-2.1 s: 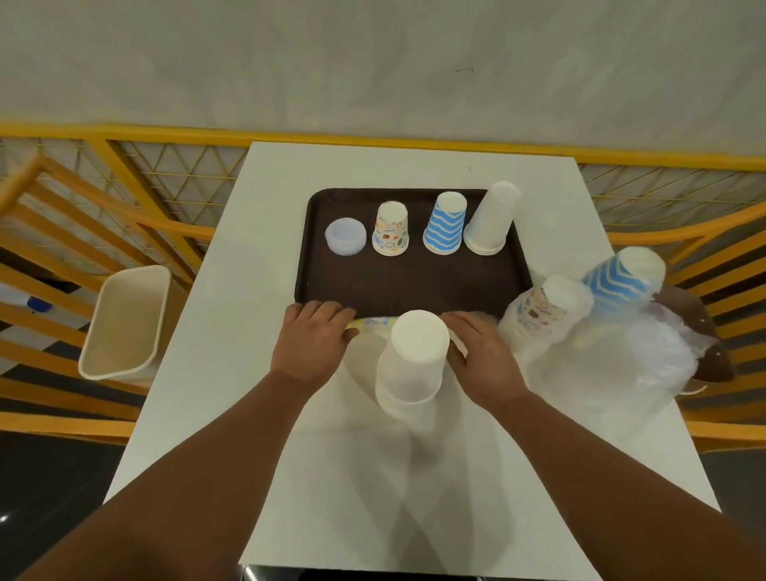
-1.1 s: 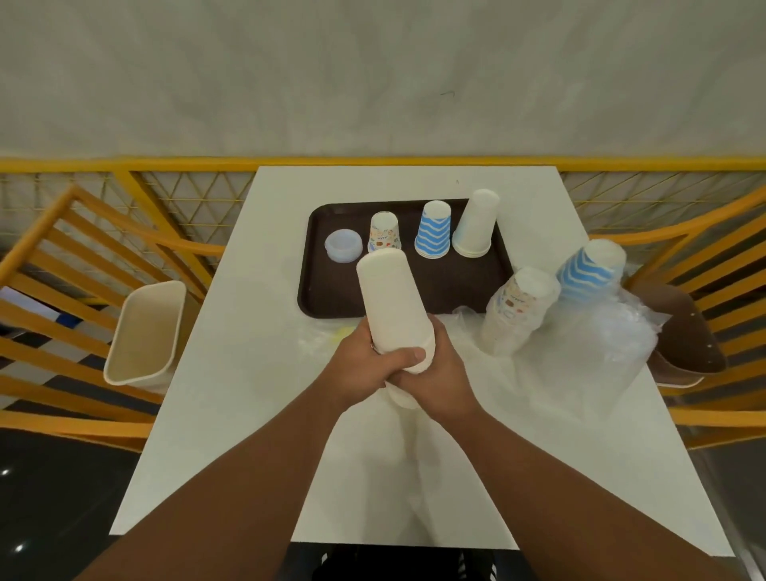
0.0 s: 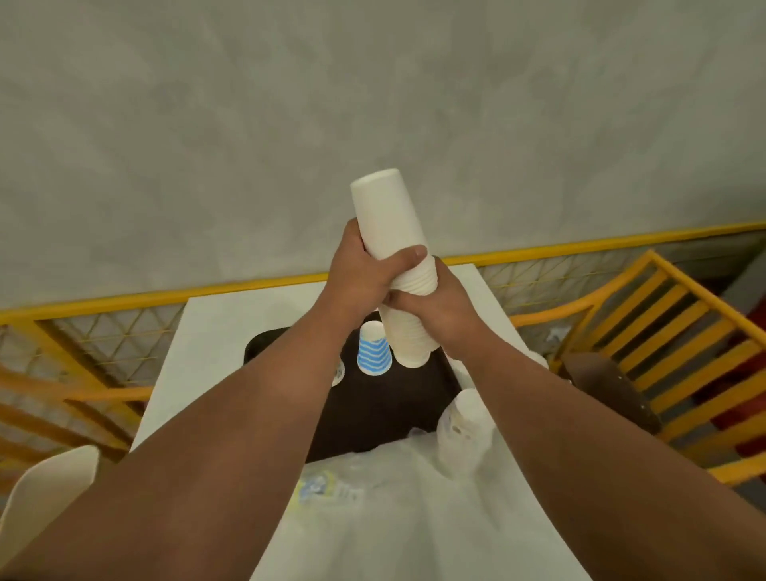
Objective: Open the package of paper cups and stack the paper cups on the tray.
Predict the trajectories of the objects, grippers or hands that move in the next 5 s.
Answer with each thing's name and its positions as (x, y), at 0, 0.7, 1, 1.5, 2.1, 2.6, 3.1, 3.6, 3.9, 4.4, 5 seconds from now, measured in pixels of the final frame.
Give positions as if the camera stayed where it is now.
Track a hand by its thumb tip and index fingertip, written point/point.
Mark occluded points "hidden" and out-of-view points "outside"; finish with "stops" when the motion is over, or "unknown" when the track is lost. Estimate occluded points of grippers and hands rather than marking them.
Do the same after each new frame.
stack of white paper cups: (399, 266) (468, 262) (475, 269) (474, 271) (464, 270) (464, 292) (474, 285) (466, 275) (457, 271) (465, 285) (476, 283)
white paper cup: hidden (408, 178) (417, 267) (426, 316) (425, 321) (425, 321) hidden hidden hidden hidden hidden
white paper cup: hidden hidden hidden hidden hidden (421, 240) (429, 295) (428, 318) (428, 318) (428, 318) hidden
white paper cup: hidden hidden hidden hidden hidden hidden hidden hidden hidden (429, 242) (431, 306)
left hand: (426, 251)/(384, 226) (416, 171)/(378, 170) (426, 278)/(396, 242) (433, 324)/(416, 291) (447, 239)/(425, 235) (422, 223)/(392, 230) (435, 302)/(417, 277) (445, 247)/(425, 244) (448, 241)/(415, 215) (419, 226)/(395, 227) (435, 309)/(420, 288)
right hand: (371, 293)/(397, 266) (459, 276)/(477, 250) (465, 282)/(484, 260) (465, 284)/(482, 264) (456, 283)/(466, 267) (454, 305)/(470, 274) (466, 296)/(485, 277) (460, 281)/(470, 273) (448, 292)/(462, 265) (455, 302)/(471, 273) (468, 297)/(490, 278)

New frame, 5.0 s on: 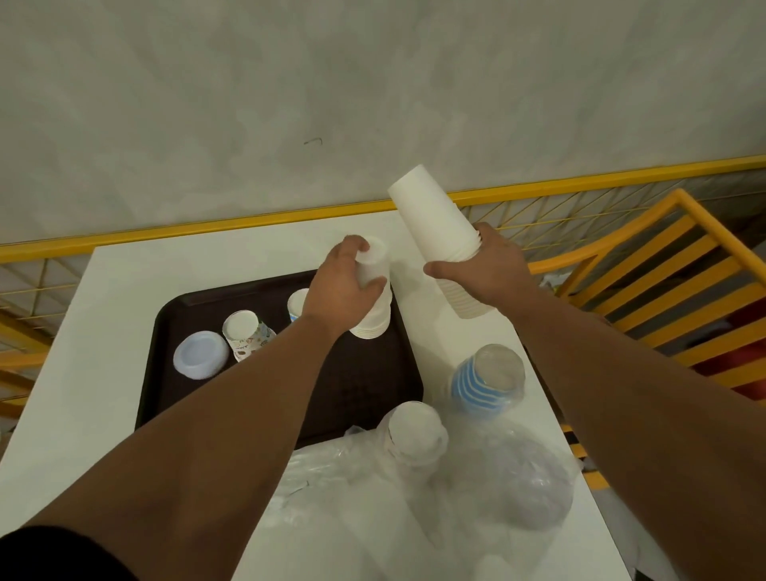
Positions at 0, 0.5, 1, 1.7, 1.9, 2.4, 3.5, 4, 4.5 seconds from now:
stack of white paper cups: (443, 241) (413, 239) (421, 257) (440, 253) (437, 253) (407, 241) (445, 237) (441, 244) (405, 244)
white paper cup: (372, 278) (366, 298) (366, 298) hidden hidden hidden hidden hidden hidden
white paper cup: hidden hidden (360, 213) (370, 288) (370, 293) (366, 294) (366, 294) hidden hidden
white paper cup: hidden hidden hidden hidden hidden hidden (325, 174) (370, 286) (367, 296)
left hand: (383, 277)/(366, 247) (397, 190)/(366, 186) (362, 171)/(340, 188) (384, 286)/(363, 256) (376, 273)/(363, 263) (387, 195)/(359, 177) (332, 166)/(289, 143) (380, 286)/(362, 261) (389, 200)/(357, 183)
right hand: (426, 264)/(461, 234) (396, 267)/(428, 233) (398, 284)/(430, 239) (423, 276)/(461, 247) (420, 277)/(458, 247) (391, 275)/(422, 240) (430, 268)/(472, 236) (425, 271)/(468, 244) (388, 275)/(415, 246)

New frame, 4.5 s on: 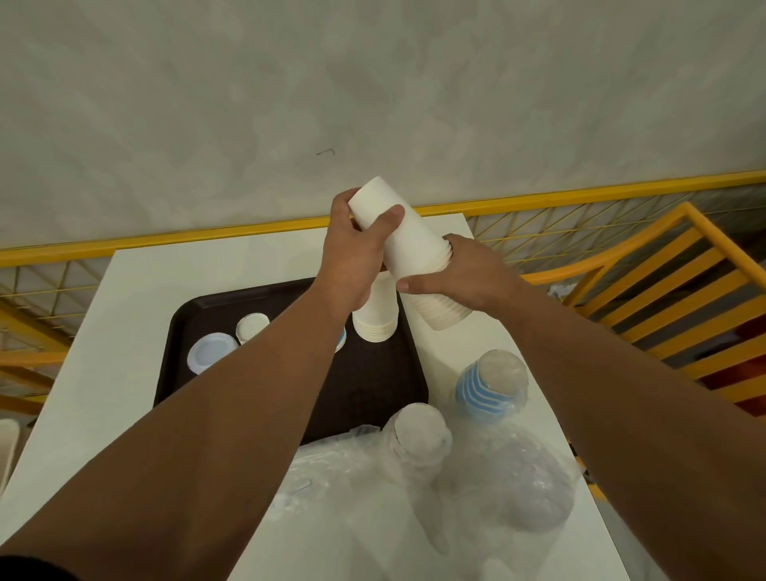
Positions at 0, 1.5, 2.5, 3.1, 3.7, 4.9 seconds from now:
stack of white paper cups: (413, 252) (420, 247) (444, 250) (415, 259) (447, 245) (399, 245)
white paper cup: hidden hidden (381, 244) (379, 291) (379, 291) hidden
white paper cup: hidden hidden hidden hidden (353, 178) (378, 298)
left hand: (398, 210)/(368, 193) (394, 186)/(376, 193) (396, 245)/(367, 212) (401, 200)/(377, 186) (358, 150)/(317, 142) (382, 206)/(350, 203)
right hand: (396, 281)/(422, 253) (402, 279)/(414, 270) (424, 271)/(461, 258) (398, 288)/(414, 269) (428, 277)/(474, 254) (393, 289)/(429, 254)

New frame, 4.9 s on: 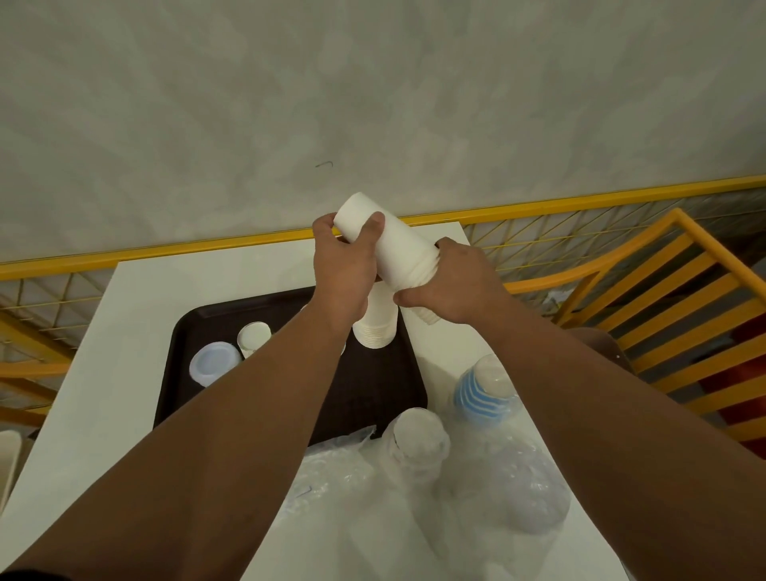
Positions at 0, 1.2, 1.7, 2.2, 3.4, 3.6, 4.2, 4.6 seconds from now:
stack of white paper cups: (396, 254) (423, 249) (412, 264) (437, 249) (433, 258) (442, 257) (423, 251) (402, 250)
white paper cup: hidden (373, 278) (374, 299) hidden hidden hidden hidden hidden
white paper cup: hidden hidden (380, 226) (376, 237) (374, 290) (374, 290) hidden hidden
white paper cup: hidden hidden hidden hidden (346, 185) (360, 210) (375, 293) (375, 293)
left hand: (379, 216)/(348, 214) (373, 239)/(363, 230) (377, 191)/(348, 193) (391, 242)/(362, 210) (352, 172)/(307, 149) (371, 213)/(335, 180) (376, 223)/(359, 202) (382, 200)/(354, 199)
right hand: (391, 297)/(425, 262) (408, 283)/(444, 262) (392, 292)/(430, 260) (418, 279)/(463, 262) (419, 294)/(465, 266) (426, 289)/(475, 267) (408, 284)/(447, 264) (388, 289)/(422, 260)

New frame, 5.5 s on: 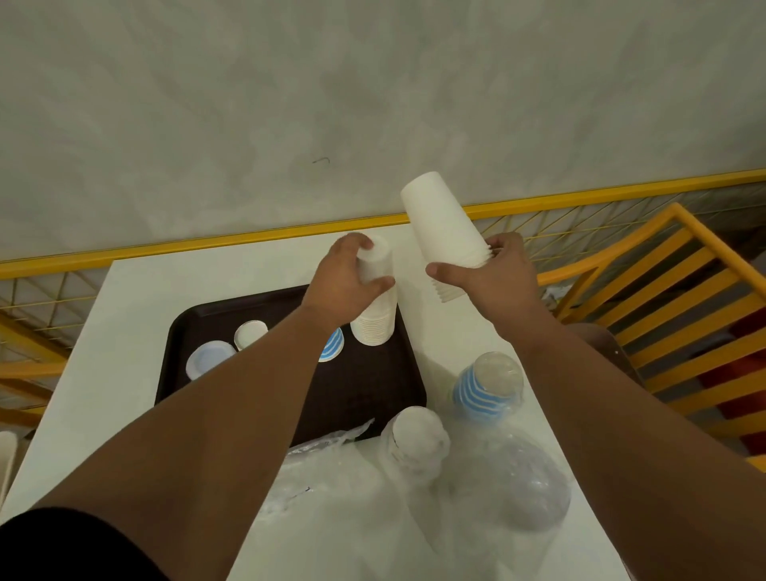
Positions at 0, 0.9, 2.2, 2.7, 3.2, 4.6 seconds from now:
stack of white paper cups: (445, 234) (396, 224) (411, 228) (423, 246) (442, 244) (449, 243)
white paper cup: (375, 274) (372, 297) hidden hidden hidden hidden
white paper cup: hidden hidden hidden (352, 196) (376, 261) hidden
left hand: (392, 277)/(369, 245) (375, 176)/(344, 186) (379, 190)/(353, 187) (342, 153)/(315, 169) (396, 267)/(366, 231) (401, 261)/(375, 239)
right hand: (430, 263)/(481, 239) (388, 252)/(428, 216) (418, 252)/(453, 232) (412, 262)/(459, 230) (438, 253)/(484, 241) (451, 252)/(492, 243)

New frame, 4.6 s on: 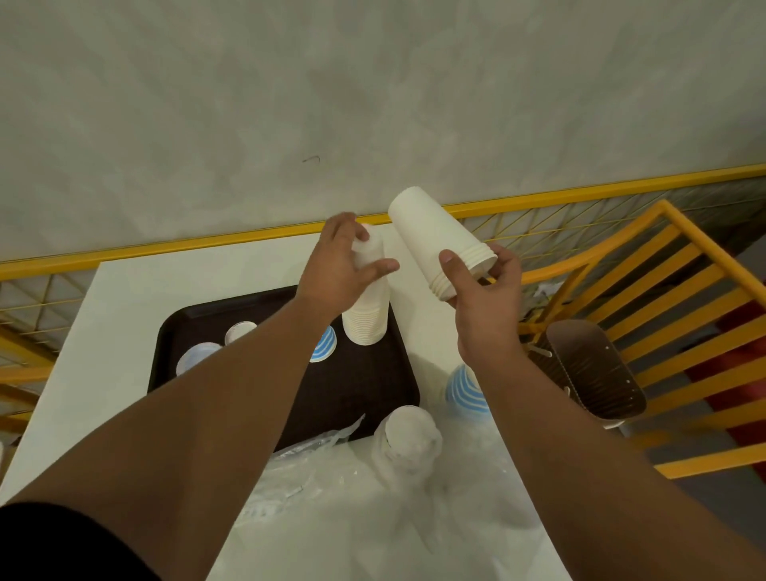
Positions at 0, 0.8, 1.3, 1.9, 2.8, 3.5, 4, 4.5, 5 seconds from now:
stack of white paper cups: (439, 242) (392, 228) (452, 229) (420, 230) (390, 215) (391, 219) (456, 228) (425, 231) (379, 175)
white paper cup: (367, 266) (361, 284) (361, 284) hidden hidden hidden hidden hidden hidden
white paper cup: hidden hidden (345, 154) (367, 269) hidden hidden hidden hidden hidden
white paper cup: hidden hidden hidden hidden hidden hidden (348, 176) (364, 269) (364, 269)
left hand: (393, 260)/(366, 238) (367, 174)/(347, 184) (359, 131)/(316, 111) (359, 190)/(342, 185) (372, 170)/(347, 173) (375, 173)/(350, 181) (357, 160)/(318, 139) (373, 200)/(345, 183) (393, 170)/(333, 125)
right hand: (441, 251)/(482, 241) (396, 253)/(432, 228) (447, 238)/(488, 234) (432, 253)/(461, 236) (423, 239)/(422, 239) (424, 241)/(422, 244) (475, 249)/(479, 245) (452, 256)/(452, 247) (428, 209)/(415, 195)

